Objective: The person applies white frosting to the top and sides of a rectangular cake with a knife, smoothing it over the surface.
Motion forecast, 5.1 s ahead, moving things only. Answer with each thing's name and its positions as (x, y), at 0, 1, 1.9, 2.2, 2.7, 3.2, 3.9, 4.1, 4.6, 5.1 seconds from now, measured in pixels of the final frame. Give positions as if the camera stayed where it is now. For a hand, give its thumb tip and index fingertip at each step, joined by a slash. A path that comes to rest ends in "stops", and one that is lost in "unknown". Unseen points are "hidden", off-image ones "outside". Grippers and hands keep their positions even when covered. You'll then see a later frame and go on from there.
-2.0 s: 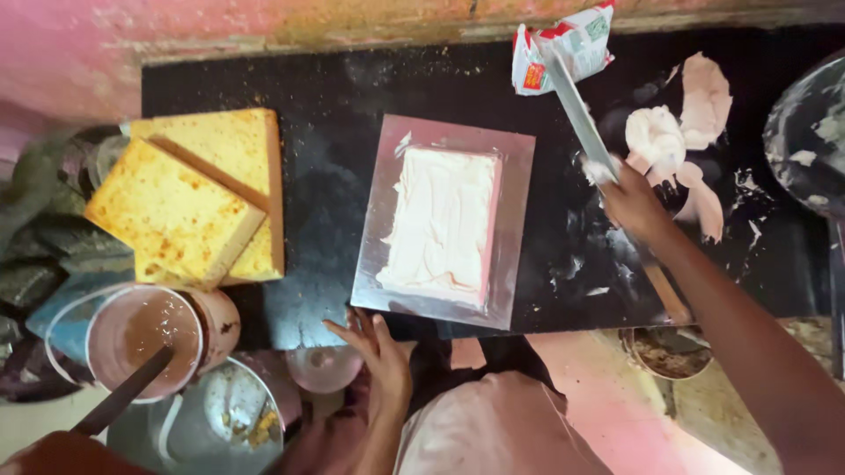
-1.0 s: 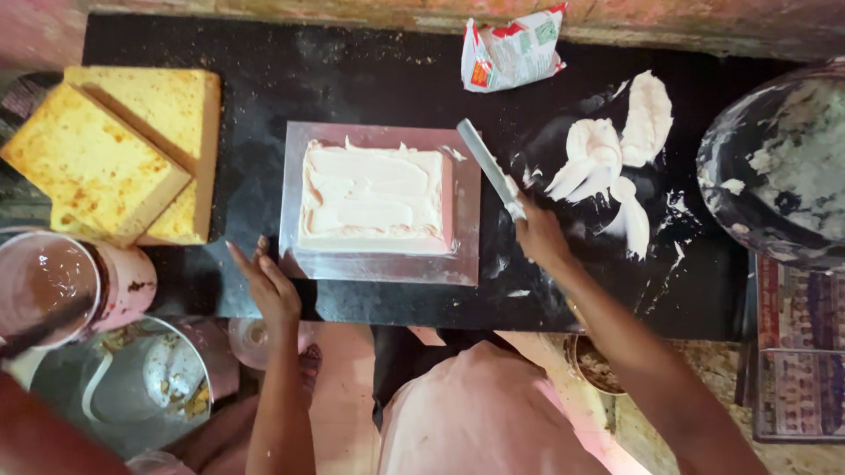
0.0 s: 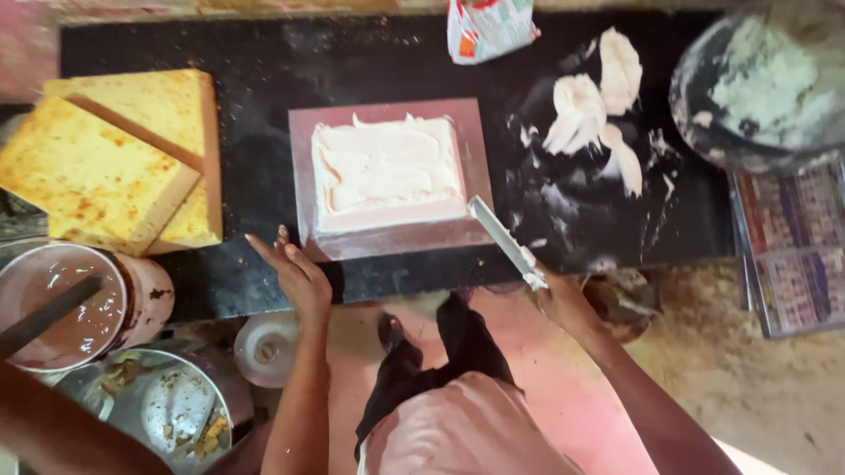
long knife with wooden handle: (539, 281) (514, 207) (586, 178) (626, 199) (623, 197) (552, 160) (425, 50) outside (401, 4) (521, 173)
left hand: (288, 245)/(244, 236) (287, 244)/(246, 241) (341, 274)/(287, 237) (369, 261)/(312, 220) (374, 250)/(317, 210) (368, 244)/(312, 196) (362, 238)/(316, 191) (362, 236)/(313, 188) (364, 236)/(317, 188) (369, 237)/(325, 195)
right hand: (541, 287)/(534, 258) (509, 194)/(502, 189) (578, 176)/(586, 147) (620, 218)/(624, 194) (625, 209)/(615, 180) (536, 165)/(512, 142) (370, 112)/(378, 108) (348, 62)/(356, 59) (357, 69)/(359, 62) (499, 175)/(484, 158)

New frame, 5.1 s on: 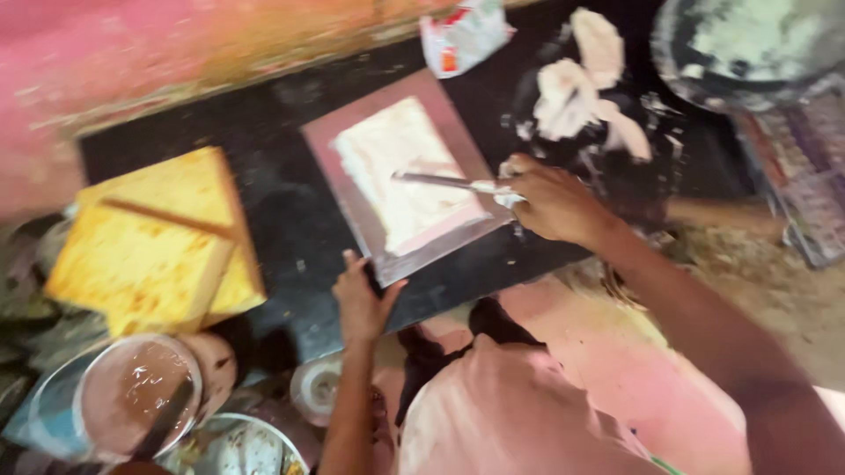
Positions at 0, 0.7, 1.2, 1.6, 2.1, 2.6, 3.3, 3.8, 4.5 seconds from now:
long knife with wooden handle: (541, 197) (646, 171) (564, 197) (461, 146) (417, 90) (583, 210) (602, 195) (465, 161) (485, 189)
left hand: (407, 283)/(357, 254) (412, 289)/(354, 260) (408, 283)/(347, 254) (404, 281)/(347, 249) (400, 282)/(345, 249) (410, 282)/(349, 253) (404, 279)/(341, 251) (397, 280)/(333, 248) (394, 277)/(335, 245)
right hand: (521, 203)/(502, 190) (630, 178)/(625, 153) (552, 215)/(524, 202) (414, 208)/(417, 204) (381, 153)/(386, 147) (579, 210)/(570, 199) (585, 206)/(562, 192) (422, 221)/(419, 215) (444, 243)/(438, 237)

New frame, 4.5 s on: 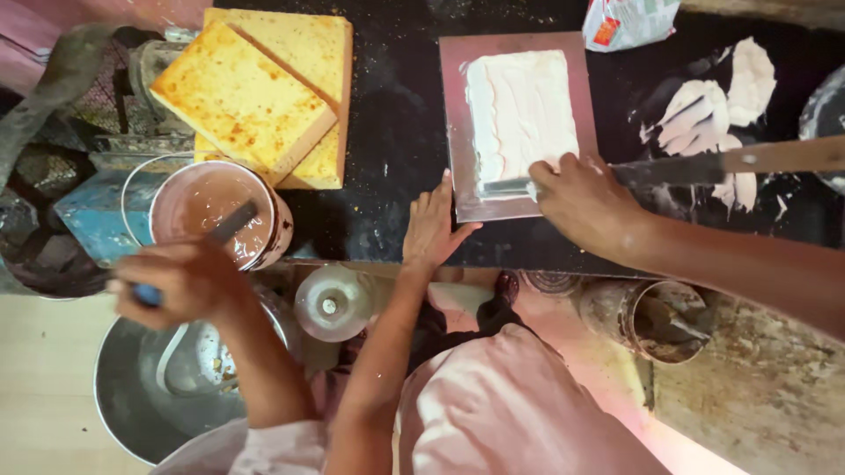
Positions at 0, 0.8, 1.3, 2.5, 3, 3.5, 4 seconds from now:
long knife with wooden handle: (640, 173) (621, 63) (587, 5) (702, 298) (686, 305) (741, 317) (753, 330)
frosted rectangular cake on silver board: (520, 124) (520, 124) (520, 124) (520, 124) (520, 124) (511, 135) (504, 143)
left hand: (479, 227)/(442, 171) (478, 227)/(442, 173) (482, 226)/(444, 173) (487, 240)/(438, 187) (475, 198)/(441, 156) (453, 56)/(430, 63) (458, 66)/(422, 60)
right hand: (567, 209)/(562, 202) (532, 108)/(538, 106) (528, 66)/(531, 63) (702, 294)/(706, 276) (678, 307)/(681, 297) (727, 333)/(729, 326) (740, 335)/(738, 330)

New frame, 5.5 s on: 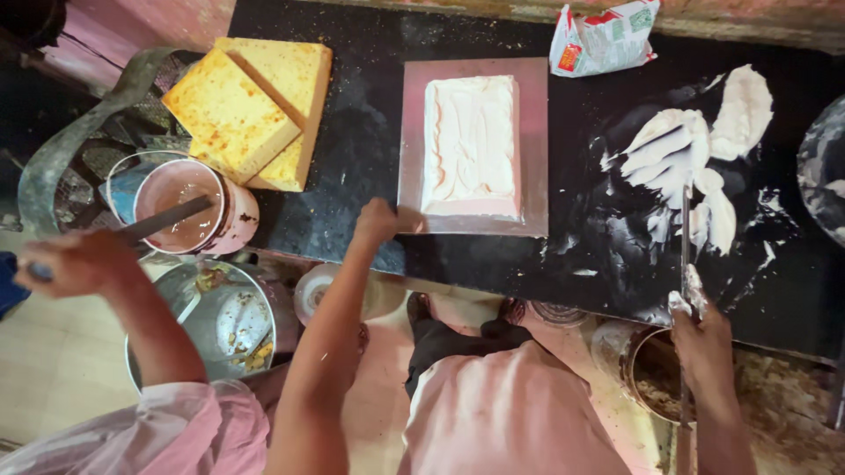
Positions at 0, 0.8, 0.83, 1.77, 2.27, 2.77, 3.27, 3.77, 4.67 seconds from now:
long knife with wooden handle: (687, 310) (692, 404) (689, 387) (545, 245) (550, 93) (642, 166) (602, 260) (535, 196) (480, 200)
frosted rectangular cake on silver board: (473, 146) (471, 152) (471, 152) (461, 140) (452, 165) (452, 127) (469, 152) stops
left hand: (415, 228)/(390, 217) (611, 306)/(614, 279) (602, 308)/(607, 282) (366, 131)/(338, 123) (341, 208)/(323, 197) (300, 126)/(310, 112) (328, 183)/(323, 169) (365, 186)/(324, 158) (365, 182)/(325, 156)
right hand: (673, 307)/(671, 300) (680, 411)/(686, 410) (678, 398)/(684, 394) (547, 216)/(544, 213) (547, 88)/(545, 67) (631, 144)/(636, 128) (603, 251)/(582, 249) (526, 198)/(537, 182) (476, 190)/(486, 178)

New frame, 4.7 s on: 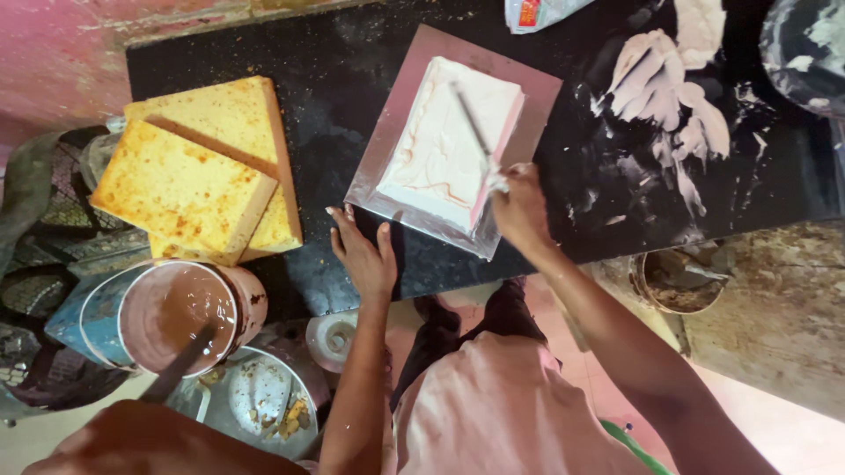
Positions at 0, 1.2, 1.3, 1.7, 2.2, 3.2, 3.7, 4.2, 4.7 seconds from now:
long knife with wooden handle: (507, 198) (702, 268) (774, 246) (675, 253) (764, 176) (755, 194) (745, 146) (587, 220) (642, 193)
left hand: (386, 224)/(330, 211) (433, 223)/(371, 207) (432, 224)/(370, 208) (438, 221)/(376, 206) (433, 230)/(370, 218) (478, 233)/(447, 212) (647, 231)/(638, 241) (536, 293)/(531, 296) (611, 259)/(604, 257)
right hand: (500, 189)/(504, 173) (714, 277)/(724, 260) (770, 243)/(782, 227) (672, 259)/(669, 232) (764, 197)/(770, 165) (743, 215)/(759, 180) (747, 158)/(749, 142) outside (626, 213)/(615, 207)

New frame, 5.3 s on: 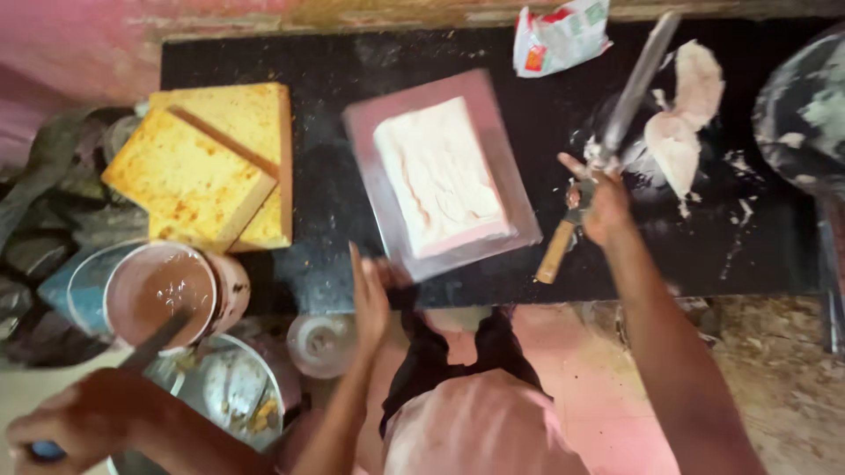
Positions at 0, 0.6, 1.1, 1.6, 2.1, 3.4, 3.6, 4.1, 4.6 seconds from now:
long knife with wooden handle: (605, 156) (552, 205) (554, 206) (504, 233) (575, 199) (552, 193) (551, 168) (520, 162) (511, 163)
frosted rectangular cake on silver board: (442, 177) (430, 155) stops
left hand: (369, 265)/(352, 247) (381, 225)/(365, 211) (379, 223)/(364, 211) (376, 224)/(360, 213) (547, 286)/(550, 280) (512, 271)/(501, 256) (401, 249)/(376, 232) (404, 237)/(366, 212) (409, 238)/(379, 209)
right hand: (590, 168)/(588, 156) (549, 233)/(552, 208) (550, 229)/(555, 208) (509, 254)/(508, 230) (568, 223)/(565, 210) (554, 217)/(543, 203) (552, 195)/(548, 178) (522, 180)/(515, 157) (509, 175)/(503, 158)

